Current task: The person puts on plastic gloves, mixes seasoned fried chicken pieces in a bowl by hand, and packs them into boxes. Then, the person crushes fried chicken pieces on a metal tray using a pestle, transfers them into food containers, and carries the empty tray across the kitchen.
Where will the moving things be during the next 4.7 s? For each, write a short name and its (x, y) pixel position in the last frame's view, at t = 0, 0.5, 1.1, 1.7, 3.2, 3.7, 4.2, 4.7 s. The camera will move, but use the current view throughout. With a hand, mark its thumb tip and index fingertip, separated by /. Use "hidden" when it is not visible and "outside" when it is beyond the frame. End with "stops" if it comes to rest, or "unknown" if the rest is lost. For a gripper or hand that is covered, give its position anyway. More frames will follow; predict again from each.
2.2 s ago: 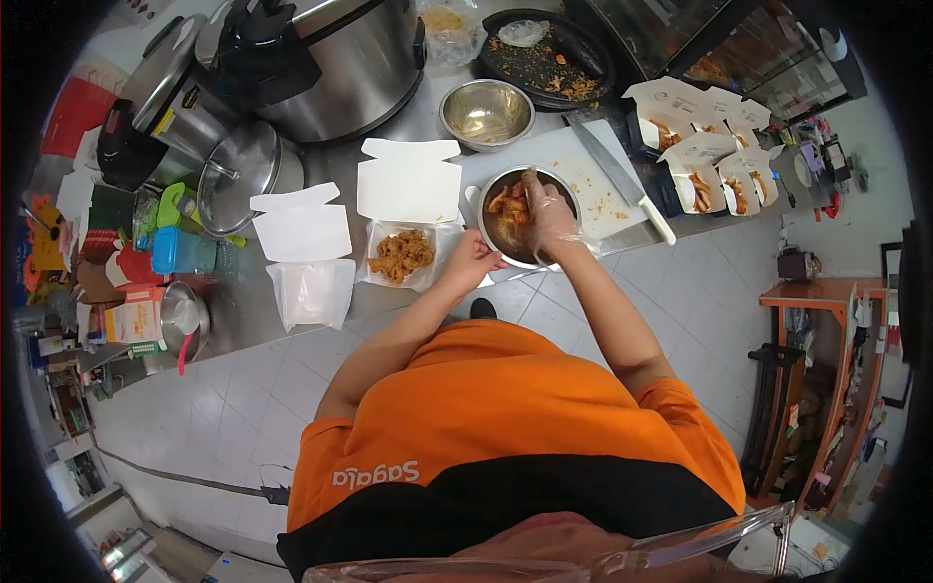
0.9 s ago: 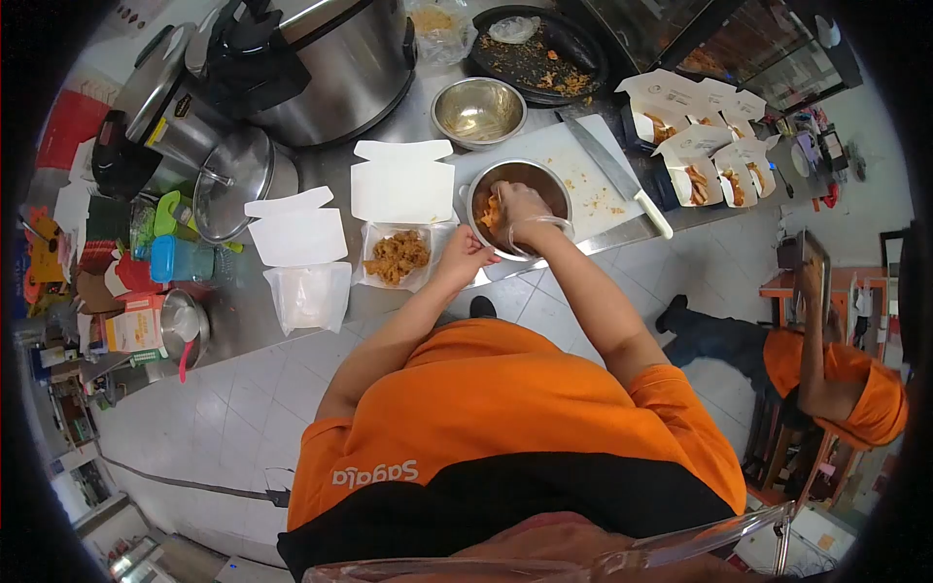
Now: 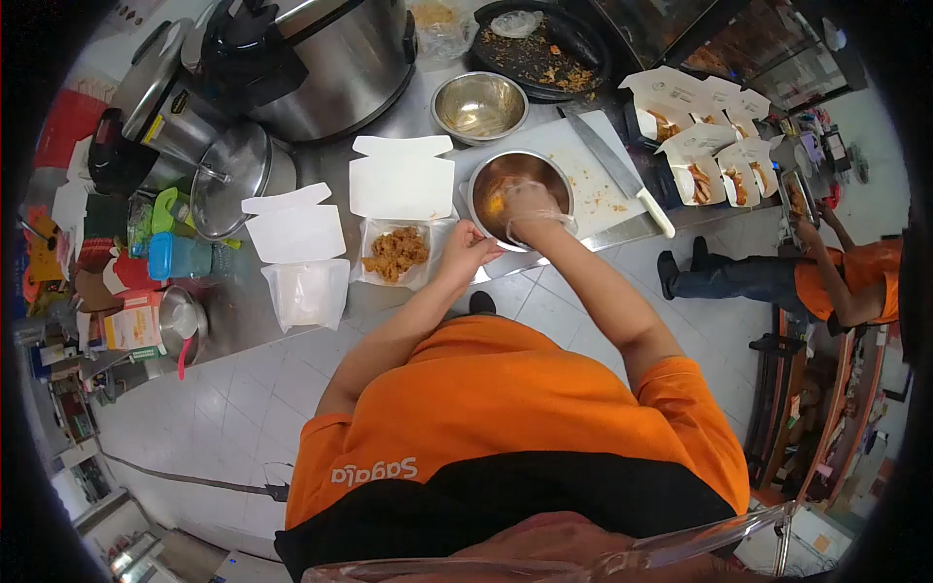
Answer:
steel mixing bowl with sauce: (520, 200) (522, 207) (525, 207) (526, 205) (242, 354) (233, 343) (236, 329) (236, 313)
sauce-coated fried chicken pieces: (499, 206) (508, 190) (504, 218) (501, 212) (279, 291) (243, 350) (239, 341) (228, 337)
left hand: (493, 240)/(489, 230) (497, 246)/(493, 234) (496, 243)/(491, 232) (500, 237)/(496, 227) (245, 394)/(240, 390) (234, 383)/(229, 378) (237, 367)/(228, 370) (237, 354)/(227, 360)
right hand: (508, 211)/(514, 192) (510, 198)/(521, 176) (516, 219)/(502, 193) (522, 230)/(495, 204) (286, 298)/(276, 286) (292, 295)/(281, 278) (241, 355)/(231, 341) (226, 336)/(214, 314)

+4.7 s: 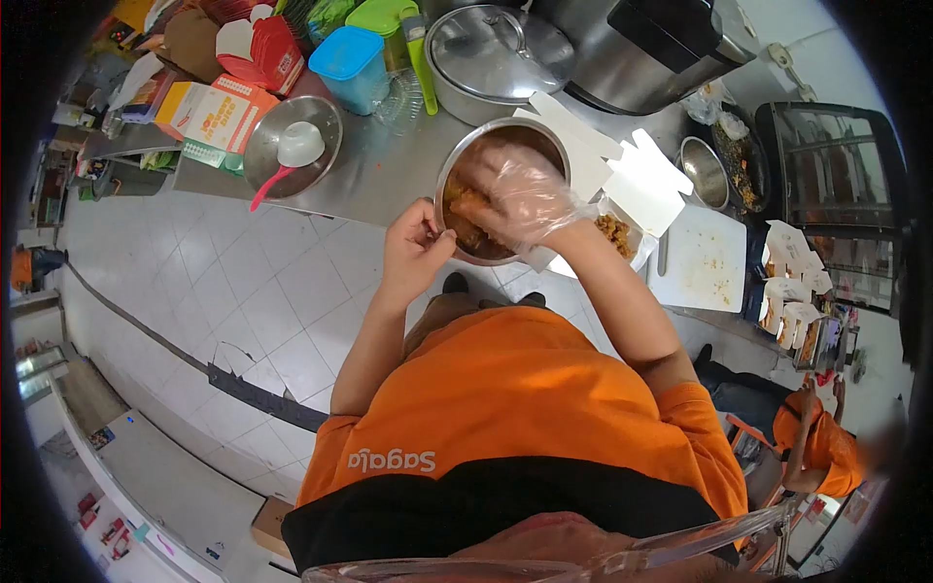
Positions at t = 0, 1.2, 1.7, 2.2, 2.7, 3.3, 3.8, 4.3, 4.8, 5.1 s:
steel mixing bowl with sauce: (503, 191) (465, 194) (446, 200) (476, 195) (492, 208) (493, 216) (388, 209) (402, 192) (440, 181) (579, 210)
sauce-coated fried chicken pieces: (469, 208) (544, 194) (517, 212) hidden hidden hidden (510, 215) stops
left hand: (450, 232)/(432, 232) (435, 233)/(424, 234) (421, 241)/(409, 241) (439, 241)/(424, 242) (438, 244)/(419, 248) (456, 244)/(442, 245) (342, 235)/(337, 239) (360, 220)/(357, 224) (389, 202)/(381, 201) (529, 207)/(521, 201)
right hand: (473, 206)/(469, 170) (569, 173)/(541, 167) (536, 207)/(530, 194) (513, 200)/(500, 176) (487, 202)/(475, 180) (479, 234)/(471, 226) (531, 224)/(520, 198) (546, 189)/(533, 176) (644, 177)/(568, 169) (585, 242)/(594, 199)

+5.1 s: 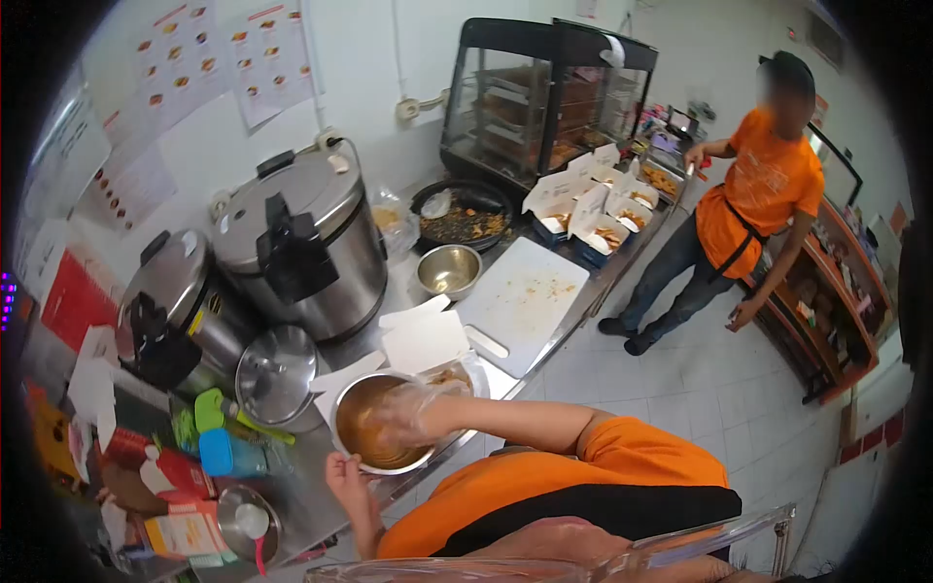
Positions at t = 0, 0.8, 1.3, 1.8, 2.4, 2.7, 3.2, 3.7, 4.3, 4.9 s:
steel mixing bowl with sauce: (383, 421) (525, 304) (532, 284) (536, 298) (502, 293) (501, 292) (470, 286) stops
left hand: (354, 456)/(347, 459) (501, 323)/(496, 323) (517, 308)/(514, 309) (523, 316)/(520, 319) (504, 319)/(503, 326) (504, 319)/(504, 325) (478, 313)/(478, 319) (508, 328)/(511, 333) (511, 298)/(506, 300) (524, 233)/(520, 227)
right hand: (391, 440)/(372, 414) (615, 140)/(618, 123) (593, 153)/(578, 145) (571, 286)/(548, 281) (512, 188)/(491, 178) (423, 160)/(409, 153) (425, 197)/(426, 197) (434, 205)/(434, 205) (475, 153)/(462, 155) (529, 222)/(532, 210)

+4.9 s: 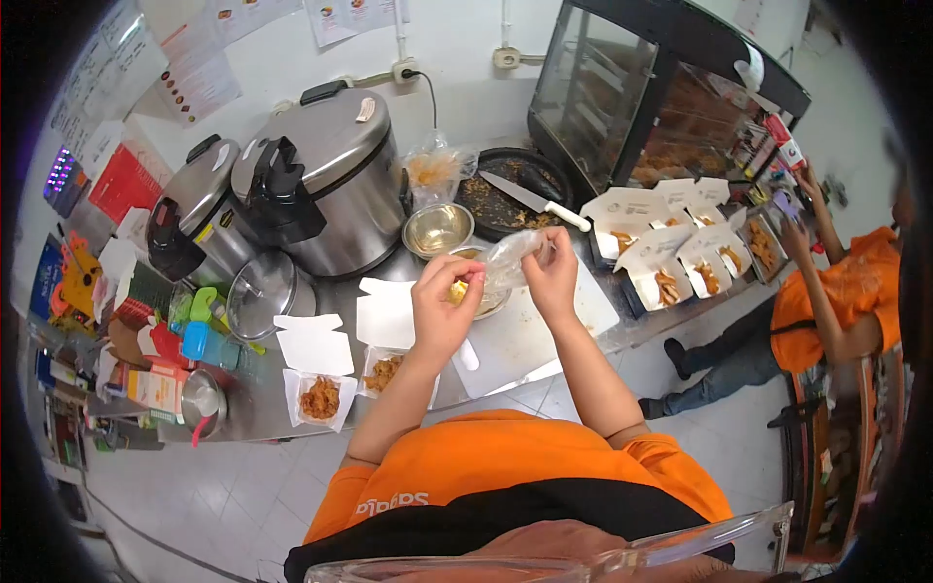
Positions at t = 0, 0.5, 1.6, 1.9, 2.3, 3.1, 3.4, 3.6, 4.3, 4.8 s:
sliding glass door of food warmer: (682, 131) (682, 131) (682, 131) (682, 131) (682, 131) (691, 118) (714, 125) (724, 128) (714, 124) (674, 117)
left hand: (482, 274)/(479, 266) (496, 347)/(500, 339) (487, 423)/(487, 421) (525, 409)/(524, 406) (636, 266)/(634, 232) (675, 164)/(668, 137) (700, 168)/(693, 140) (712, 163)/(707, 139) (704, 133)/(711, 121) (666, 134)/(677, 121)
right hand: (524, 252)/(535, 239) (481, 311)/(475, 272) (534, 329)/(499, 282) (607, 316)/(581, 276) (692, 272)/(677, 255) (741, 244)/(734, 237) (744, 227)/(741, 219) (749, 221)/(748, 212) (746, 215)/(744, 208) (757, 181)/(753, 176)

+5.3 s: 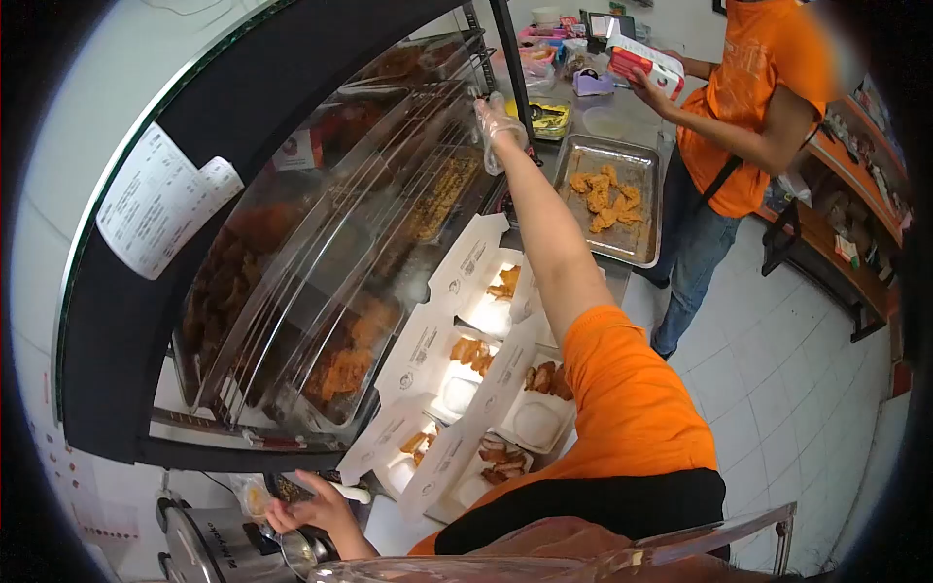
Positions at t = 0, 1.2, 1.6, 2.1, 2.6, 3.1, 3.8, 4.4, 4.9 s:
black stone pestle: (308, 457) (308, 457) (308, 457) (308, 457) (308, 457) (302, 448) (348, 549) (592, 554) (670, 474)
left hand: (294, 472)/(278, 493) (469, 557)/(414, 554) outside outside outside outside outside outside (548, 551)/(542, 547)
right hand: (473, 101)/(496, 100) (452, 500)/(466, 436) (428, 581)/(430, 540) outside/(438, 560) (299, 532)/(283, 500) (312, 473)/(287, 441) (336, 556)/(338, 548) (584, 574)/(595, 537) (674, 488)/(679, 447)

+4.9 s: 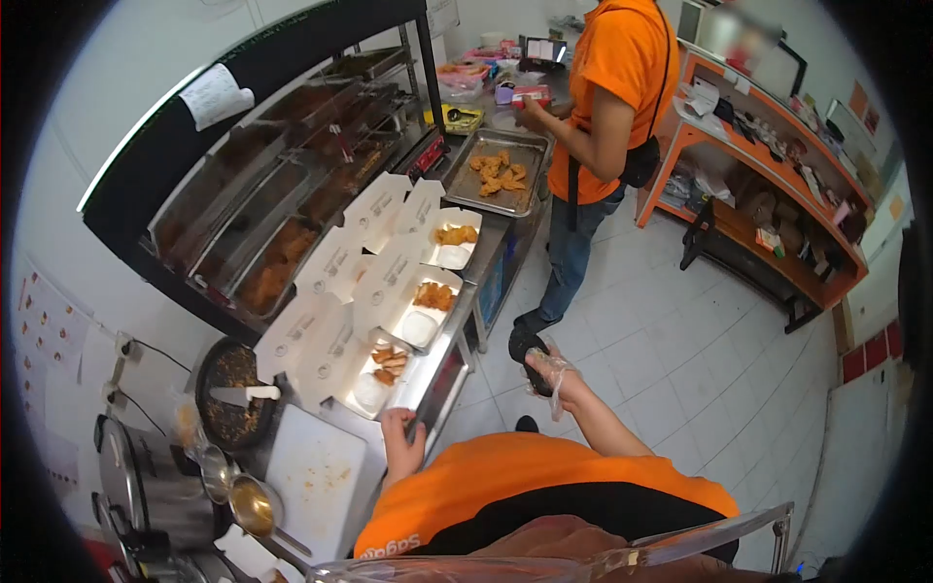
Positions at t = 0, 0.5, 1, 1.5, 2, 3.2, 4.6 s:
black stone pestle: (534, 361) (565, 279) (549, 230) (506, 200) (468, 191) stops
left hand: (420, 427)/(413, 419) (469, 356)/(462, 346) (460, 259)/(454, 247) (447, 246)/(439, 237) (453, 237)/(446, 229) stops
right hand: (528, 358)/(540, 339) (575, 267)/(561, 272) (551, 218)/(546, 226) (504, 202)/(511, 190) (476, 197)/(472, 176) (485, 192)/(471, 183) (505, 166)/(499, 161)

